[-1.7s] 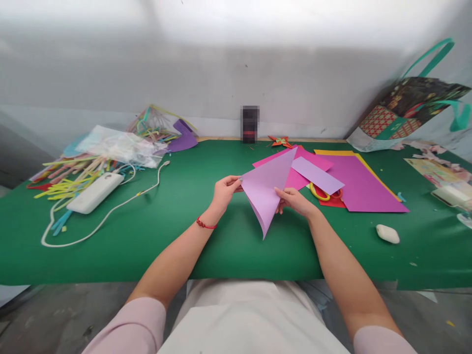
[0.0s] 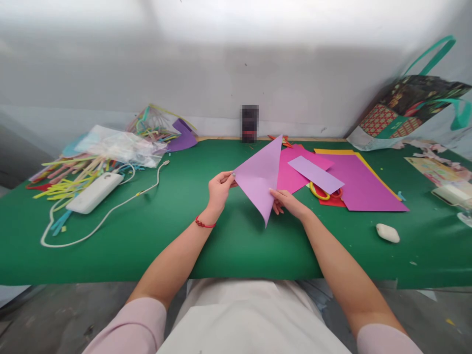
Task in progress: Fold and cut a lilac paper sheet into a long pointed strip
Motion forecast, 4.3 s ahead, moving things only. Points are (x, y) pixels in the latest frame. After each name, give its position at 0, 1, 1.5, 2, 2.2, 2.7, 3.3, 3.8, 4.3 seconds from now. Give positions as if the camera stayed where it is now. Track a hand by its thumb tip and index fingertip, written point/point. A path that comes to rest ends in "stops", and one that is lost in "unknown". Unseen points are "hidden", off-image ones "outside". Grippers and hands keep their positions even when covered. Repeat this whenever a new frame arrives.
lilac square paper sheet: (260, 178) (254, 172) (256, 176) (265, 198) (266, 199) (267, 201) (266, 203) (265, 204) (265, 196)
left hand: (237, 173)/(236, 173) (229, 169)/(228, 170) (233, 171)/(231, 173) (246, 184)/(243, 184) (247, 185)/(244, 185) (246, 185)/(244, 185) (247, 187)/(246, 187) (246, 187)/(245, 187) (244, 182)/(242, 182)
right hand: (267, 191)/(270, 201) (260, 199)/(263, 206) (269, 188)/(268, 198) (278, 179)/(283, 191) (281, 178)/(287, 191) (289, 175)/(293, 192) (296, 171)/(299, 185) (303, 168)/(301, 184) (276, 182)/(283, 199)

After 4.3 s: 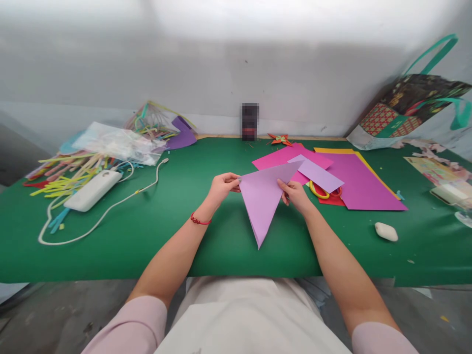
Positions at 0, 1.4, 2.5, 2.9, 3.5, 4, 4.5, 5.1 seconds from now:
lilac square paper sheet: (265, 195) (257, 175) (250, 169) (249, 168) (245, 164) (243, 164) stops
left hand: (243, 181)/(241, 180) (232, 170)/(231, 172) (225, 169)/(225, 169) (223, 169)/(224, 168) (220, 168)/(220, 168) (218, 167)/(218, 167) stops
right hand: (276, 181)/(283, 197) (264, 191)/(268, 203) (255, 205)/(260, 209) (255, 203)/(260, 208) (256, 202)/(256, 207) (255, 204)/(256, 206) (255, 202)/(255, 204) (256, 200)/(253, 203)

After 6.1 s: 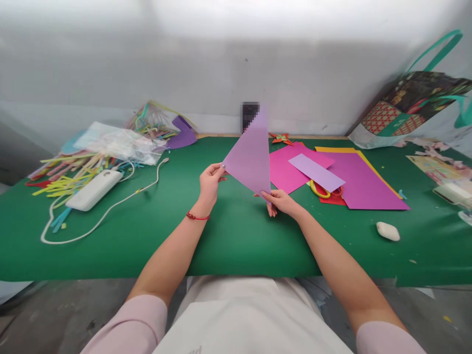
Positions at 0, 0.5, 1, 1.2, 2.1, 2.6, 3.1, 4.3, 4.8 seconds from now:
lilac square paper sheet: (252, 156) (298, 189) (282, 193) (278, 194) (274, 190) (274, 186) stops
left hand: (226, 164)/(225, 166) (259, 193)/(261, 194) (254, 197)/(257, 200) (252, 195)/(255, 198) (252, 186)/(253, 187) (251, 190)/(253, 174) (253, 185)/(253, 184) (246, 181)/(248, 180) (248, 183)/(251, 175)
right hand: (260, 192)/(252, 198) (297, 170)/(288, 165) (280, 188)/(276, 184) (273, 191)/(272, 187) (271, 187)/(269, 186) (271, 185)/(270, 182) stops

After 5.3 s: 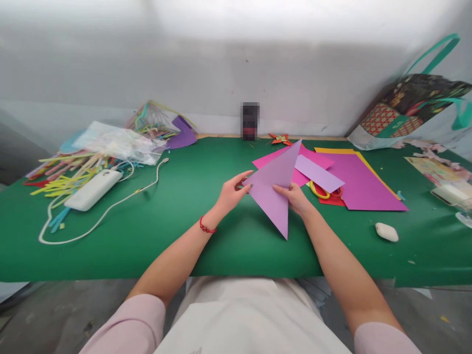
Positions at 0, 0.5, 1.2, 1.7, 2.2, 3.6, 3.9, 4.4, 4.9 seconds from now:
lilac square paper sheet: (275, 187) (275, 185) (277, 196) (274, 188) (274, 191) (272, 207) (270, 196) (272, 198) (273, 205)
left hand: (251, 186)/(253, 173) (252, 186)/(253, 172) (253, 189)/(257, 188) (249, 187)/(255, 174) (249, 185)/(254, 186) (251, 192)/(256, 196) (246, 186)/(250, 191) (250, 188)/(253, 192) (251, 192)/(255, 197)
right hand: (273, 186)/(270, 183) (274, 185)/(272, 182) (274, 191)/(275, 187) (272, 191)/(271, 184) (270, 187)/(268, 185) (287, 173)/(292, 185) (274, 182)/(278, 190) (282, 176)/(284, 188) (287, 172)/(285, 183)

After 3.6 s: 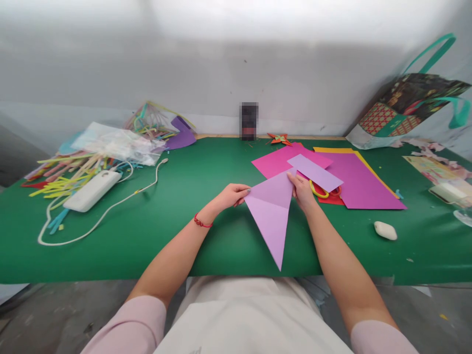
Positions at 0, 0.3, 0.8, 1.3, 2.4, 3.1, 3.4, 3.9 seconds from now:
lilac square paper sheet: (271, 206) (270, 195) (271, 197) (272, 205) (272, 213) (271, 212) (271, 205) (261, 178)
left hand: (251, 192)/(255, 196) (246, 186)/(250, 191) (249, 188)/(252, 192) (250, 192)/(254, 197) (252, 197)/(249, 205) (250, 196)/(253, 202) (248, 190)/(252, 194) (237, 174)/(241, 175)
right hand: (286, 173)/(291, 184) (273, 182)/(277, 190) (281, 175)/(283, 188) (286, 172)/(284, 183) (294, 169)/(286, 178) (296, 169)/(286, 177) (298, 166)/(284, 173) (271, 182)/(274, 192)

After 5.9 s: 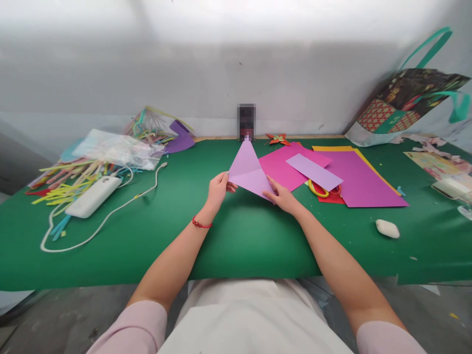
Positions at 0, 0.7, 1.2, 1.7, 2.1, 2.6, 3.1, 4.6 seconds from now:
lilac square paper sheet: (249, 172) (240, 166) (240, 164) (240, 168) (240, 167) (241, 167) (260, 157) (255, 184)
left hand: (230, 170)/(233, 179) (218, 170)/(222, 178) (218, 169)/(223, 175) (214, 163)/(228, 172) (217, 163)/(229, 173) (220, 164)/(230, 175) (231, 177)/(233, 172) (232, 186)/(237, 185)
right hand: (262, 193)/(263, 176) (266, 186)/(260, 181) (267, 185)/(265, 173) (263, 189)/(262, 175) (263, 189)/(261, 175) (264, 190)/(262, 175) (280, 174)/(270, 178) (275, 178)/(266, 180)

